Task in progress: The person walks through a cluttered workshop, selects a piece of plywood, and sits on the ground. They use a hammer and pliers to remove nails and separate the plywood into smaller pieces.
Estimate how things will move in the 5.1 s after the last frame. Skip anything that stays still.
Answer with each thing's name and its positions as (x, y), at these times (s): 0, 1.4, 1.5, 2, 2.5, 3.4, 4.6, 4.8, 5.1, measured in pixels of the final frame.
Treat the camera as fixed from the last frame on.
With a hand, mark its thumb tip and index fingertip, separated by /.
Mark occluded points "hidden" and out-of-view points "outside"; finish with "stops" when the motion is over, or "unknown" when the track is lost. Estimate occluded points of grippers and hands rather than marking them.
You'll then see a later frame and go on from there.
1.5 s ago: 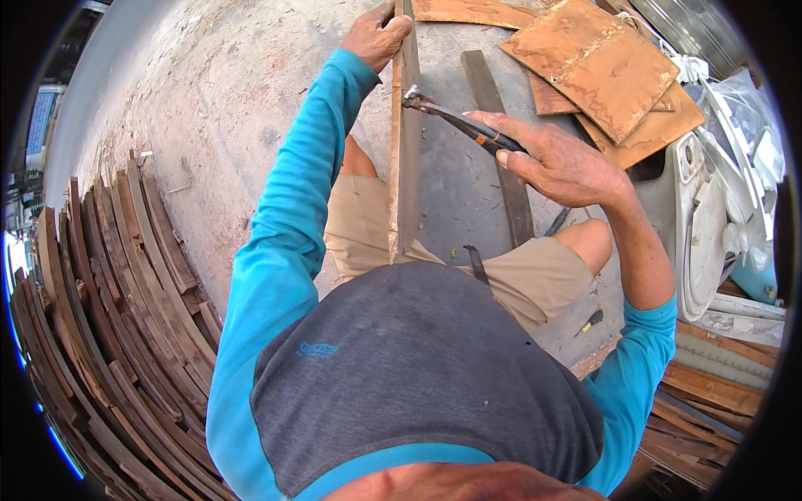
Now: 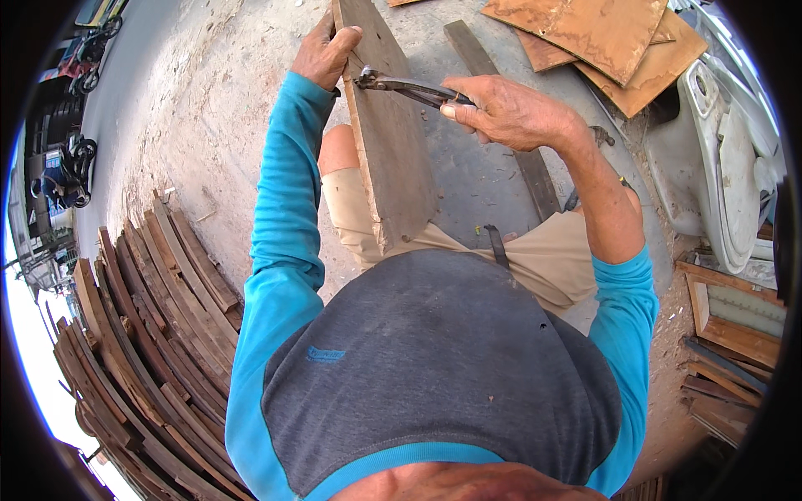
dark gray-brown plywood panel: (386, 132) (366, 70) (370, 66) (369, 52) (403, 51) (392, 61) (414, 80) (535, 94) (559, 124)
black-handled pincers: (411, 88) (529, 136) (533, 137) (533, 88) (518, 8) (462, 95) (549, 170) stops
left hand: (352, 30)/(347, 14) outside (355, 5)/outside (335, 15)/outside (381, 26)/outside (372, 14)/outside (325, 26)/(330, 1) (392, 31)/(409, 11) (524, 14)/outside
right hand: (443, 112)/(455, 115) (534, 153)/(531, 130) (536, 152)/(534, 128) (539, 119)/(528, 84) (532, 22)/(510, 3) (459, 96)/(451, 102) (471, 69)/(499, 21) (464, 54)/(475, 18) (586, 61)/(608, 51)

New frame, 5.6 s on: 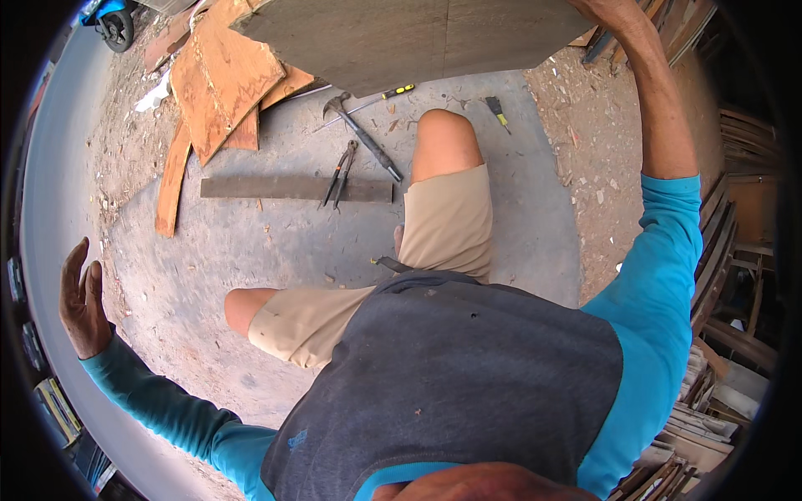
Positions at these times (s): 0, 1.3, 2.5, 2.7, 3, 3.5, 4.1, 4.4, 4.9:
dark gray-brown plywood panel: (420, 35) (507, 27) (489, 37) stops
orange plywood panel with a cracked seam: (223, 81) (223, 81) (153, 141) (160, 196) (197, 256) (220, 272) (249, 278) stops
claw hammer: (365, 137) (365, 137) (365, 137) (365, 137) (355, 127) (360, 123) (311, 167) (306, 186) (312, 191)
left hand: (92, 265)/(80, 243) (299, 114)/(298, 122) (187, 150)/(188, 143) (194, 249)/(196, 238) (202, 346)/(207, 333) (225, 360)/(231, 354) (243, 376)/(250, 368) stops
right hand: outside (546, 3)/outside (414, 134)/(424, 112) (343, 137)/(352, 122) (351, 141)/(364, 130) (371, 143)/(386, 131) (305, 168)/(321, 168) (300, 188)/(319, 186) (302, 185)/(317, 193)

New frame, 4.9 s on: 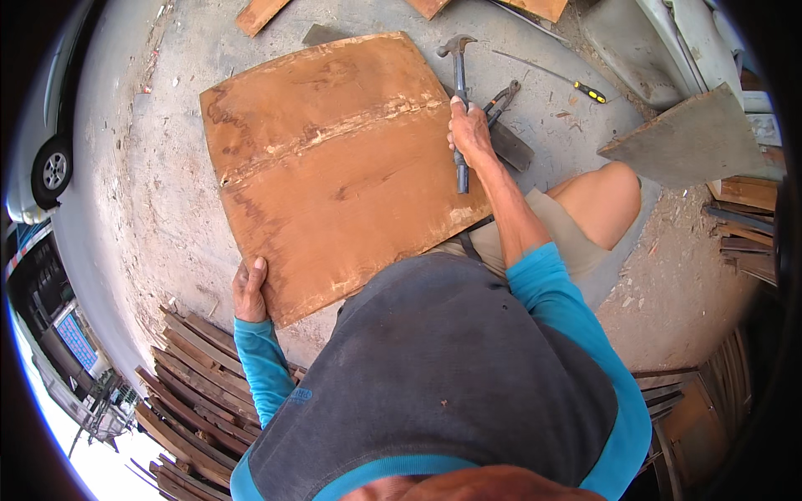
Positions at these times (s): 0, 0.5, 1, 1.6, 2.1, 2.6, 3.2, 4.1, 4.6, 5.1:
orange plywood panel with a cracked seam: (341, 165) (342, 162) (316, 182) (582, 241) (672, 198) (455, 46) (332, 48) (308, 72) (306, 69) (302, 64)
black-handled pincers: (501, 103) (501, 103) (501, 103) (501, 103) (501, 103) (501, 103) (463, 103) (372, 132) (372, 134) (378, 123)
claw hammer: (460, 106) (467, 93) (551, 91) (531, 99) stops
left hand: (258, 255)/(264, 242) (261, 260)/(266, 243) (234, 268)/(192, 198) (474, 98)/outside unknown
right hand: (455, 93)/(457, 108) (460, 92)/(465, 105) (536, 99)/(550, 109) (514, 258)/(562, 177) (696, 229)/(738, 203) (512, 91)/(533, 88) (450, 110)/(449, 115) (381, 143)/(374, 136) (380, 146)/(374, 137) (386, 129)/(390, 137)

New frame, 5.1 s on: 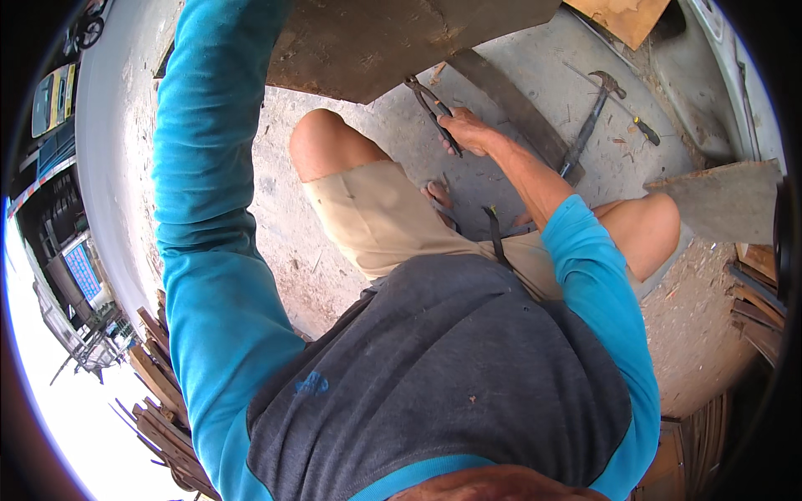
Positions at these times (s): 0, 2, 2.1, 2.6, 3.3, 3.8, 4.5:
orange plywood panel with a cracked seam: (382, 38) hidden hidden (509, 35) outside outside outside
black-handled pincers: (432, 110) (429, 104) (418, 105) (433, 81) (486, 115) (506, 134) (506, 134)
right hand: (440, 118)/(442, 127) (432, 110)/(433, 118) (420, 112)/(417, 119) (446, 90)/(460, 95) (499, 130)/(513, 114) (628, 164)/(634, 161) (652, 237)/(655, 242)

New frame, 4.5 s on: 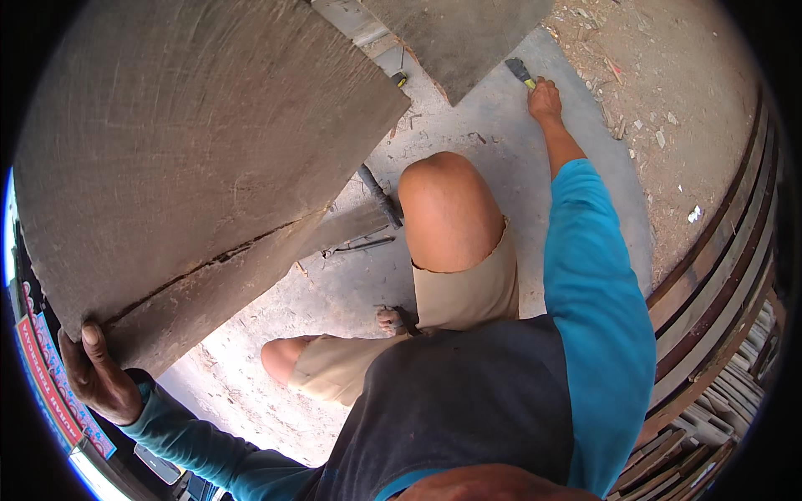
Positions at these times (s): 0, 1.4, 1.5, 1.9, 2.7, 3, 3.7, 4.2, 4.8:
orange plywood panel with a cracked seam: (207, 169) (434, 22) (413, 26) outside stops
stained orange plywood panel: (175, 130) (175, 130) (175, 130) (175, 130) (215, 138) (204, 150) (200, 222) (224, 248) (221, 268)
small black and yellow scraper: (523, 75) (570, 182) (562, 175) (567, 179) hidden hidden hidden hidden hidden
left hand: (80, 324)/(82, 308) outside outside (481, 23)/(475, 11) (268, 156)/(238, 156) (253, 175)/(227, 169) (170, 246)/(171, 242) (186, 298)/(192, 288) (177, 325)/(185, 319)
right hand: (529, 89)/(537, 83) (565, 193)/(576, 192) (558, 188)/(569, 185) (562, 189)/(574, 187) (559, 224)/(561, 225) (561, 244)/(564, 246) (549, 234)/(551, 238) (540, 127)/(543, 130) (273, 207)/(250, 201)

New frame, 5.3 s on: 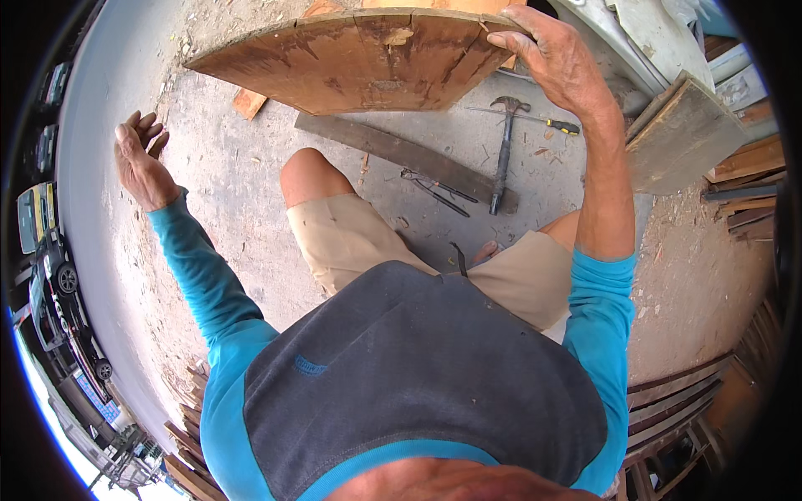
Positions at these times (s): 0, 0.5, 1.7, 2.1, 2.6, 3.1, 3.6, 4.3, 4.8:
stained orange plywood panel: (363, 63) (373, 62) (369, 32) (369, 34) (370, 40) (364, 46) (359, 42) (354, 49) (352, 53)
claw hammer: (505, 153) (505, 153) (510, 149) (514, 145) (466, 80) (470, 53) (456, 71) (444, 71) (452, 140)
left hand: (122, 130)/(140, 113) (470, 5)/(437, 1) outside outside outside outside outside outside outside
right hand: (496, 39)/(503, 16) (438, 23)/(444, 7) (499, 169)/(518, 160) (502, 147)/(500, 159) (455, 107)/(477, 99) (457, 97)/(476, 108) (451, 112)/(477, 114) (449, 108)/(481, 107) (459, 131)/(494, 118)

